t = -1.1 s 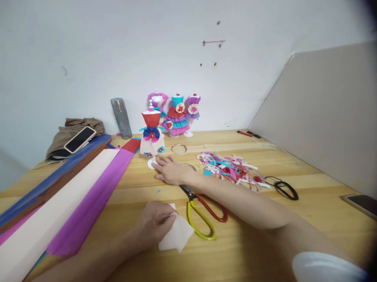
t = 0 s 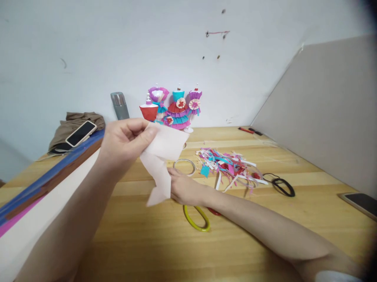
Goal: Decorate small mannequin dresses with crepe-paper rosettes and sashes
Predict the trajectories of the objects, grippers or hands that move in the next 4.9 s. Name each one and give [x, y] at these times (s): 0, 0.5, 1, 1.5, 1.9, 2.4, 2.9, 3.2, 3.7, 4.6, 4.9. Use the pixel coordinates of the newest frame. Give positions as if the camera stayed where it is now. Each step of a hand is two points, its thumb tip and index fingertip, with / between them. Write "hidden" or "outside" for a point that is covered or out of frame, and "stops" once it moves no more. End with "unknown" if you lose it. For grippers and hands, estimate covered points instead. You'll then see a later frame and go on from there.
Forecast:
pale pink crepe-paper strip: [161, 161] [162, 164] [167, 171] [175, 177] [182, 177] [174, 174] [171, 175] [171, 175] [172, 178] stops
left hand: [157, 128]/[157, 136] [158, 135]/[158, 144] [167, 148]/[162, 153] [182, 173]/[167, 177] [186, 175]/[174, 179] [179, 159]/[179, 162] [174, 155]/[171, 164] [174, 157]/[170, 169] [175, 152]/[173, 157] [176, 152]/[169, 156] [175, 153]/[168, 155]
right hand: [163, 192]/[157, 191] [194, 148]/[197, 152] [191, 148]/[190, 150] [182, 163]/[185, 160] [188, 149]/[181, 156] [183, 151]/[183, 162] [182, 149]/[180, 151] [182, 150]/[184, 153] [182, 150]/[183, 153] [179, 153]/[182, 156] [179, 154]/[182, 155]

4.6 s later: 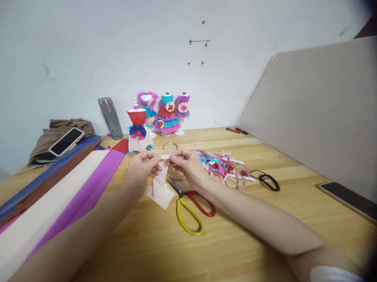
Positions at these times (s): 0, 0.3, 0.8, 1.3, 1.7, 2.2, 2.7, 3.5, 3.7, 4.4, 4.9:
left hand: [165, 156]/[159, 160] [164, 157]/[158, 159] [165, 155]/[158, 158] [163, 157]/[158, 159] [164, 158]/[159, 157] [162, 157]/[162, 152] [160, 157]/[163, 159] [164, 155]/[158, 159] stops
right hand: [168, 157]/[172, 159] [168, 157]/[172, 158] [168, 157]/[172, 159] [169, 158]/[172, 158] [169, 158]/[173, 156] [170, 157]/[170, 153] [169, 157]/[169, 156] [169, 156]/[172, 157] [170, 155]/[173, 156] [170, 156]/[173, 154] [176, 120]/[172, 117]

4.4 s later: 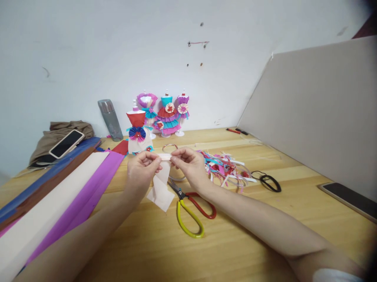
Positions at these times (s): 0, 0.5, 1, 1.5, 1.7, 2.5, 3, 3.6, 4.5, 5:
pale pink crepe-paper strip: [161, 185] [161, 184] [157, 179] [157, 180] [158, 180] [159, 181] [161, 184] [161, 170] [168, 211] [168, 210]
left hand: [163, 157]/[158, 159] [163, 159]/[159, 161] [158, 154]/[155, 156] [160, 155]/[156, 157] [159, 154]/[156, 156] [162, 158]/[159, 160] [169, 165]/[165, 151] [157, 153]/[156, 155] [175, 170]/[172, 170] [168, 167]/[172, 170]
right hand: [170, 157]/[173, 156] [175, 121]/[172, 118] unknown

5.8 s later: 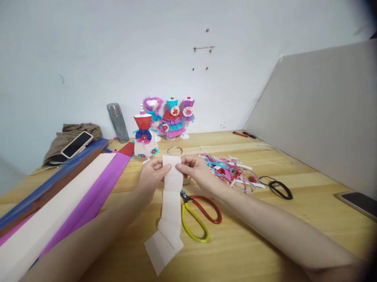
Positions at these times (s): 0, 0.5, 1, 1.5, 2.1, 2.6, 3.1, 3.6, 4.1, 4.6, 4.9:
right hand: [174, 166]/[179, 169] [176, 165]/[181, 160] [176, 165]/[177, 160] [177, 164]/[176, 162] [178, 164]/[179, 165] [177, 166]/[179, 167] [178, 165]/[180, 165] [178, 164]/[182, 163] [175, 166]/[182, 163] [178, 164]/[181, 162] [178, 164]/[178, 162]

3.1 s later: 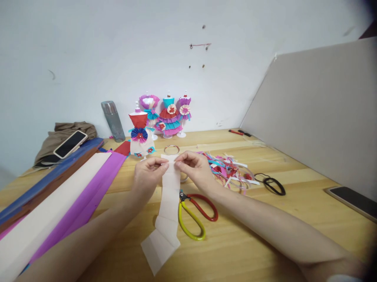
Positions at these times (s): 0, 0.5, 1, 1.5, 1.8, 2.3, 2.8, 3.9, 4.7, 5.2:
right hand: [175, 164]/[177, 164] [175, 163]/[178, 162] [172, 165]/[178, 162] [174, 163]/[177, 161] [175, 163]/[175, 160] [175, 163]/[175, 163] [176, 162]/[176, 162] [177, 165]/[173, 158] [177, 165]/[170, 163] [177, 164]/[172, 166]

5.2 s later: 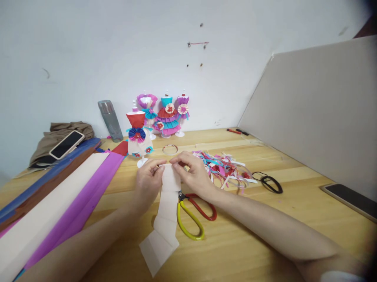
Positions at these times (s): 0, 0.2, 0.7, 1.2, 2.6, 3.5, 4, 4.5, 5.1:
pale pink crepe-paper strip: [167, 217] [167, 217] [168, 217] [167, 217] [164, 206] [152, 170] [175, 165] [179, 171] [172, 157]
left hand: [164, 166]/[168, 163] [166, 166]/[168, 165] [168, 166]/[166, 166] [169, 166]/[167, 167] [175, 182]/[174, 182] [138, 135]/[143, 134] [167, 179]/[180, 181] unknown
right hand: [175, 164]/[170, 166] [175, 164]/[171, 167] [172, 165]/[170, 162] [172, 165]/[173, 168] [187, 146]/[189, 136] [160, 180]/[166, 180] [187, 138]/[188, 134] [195, 133]/[194, 133] [181, 135]/[176, 129]

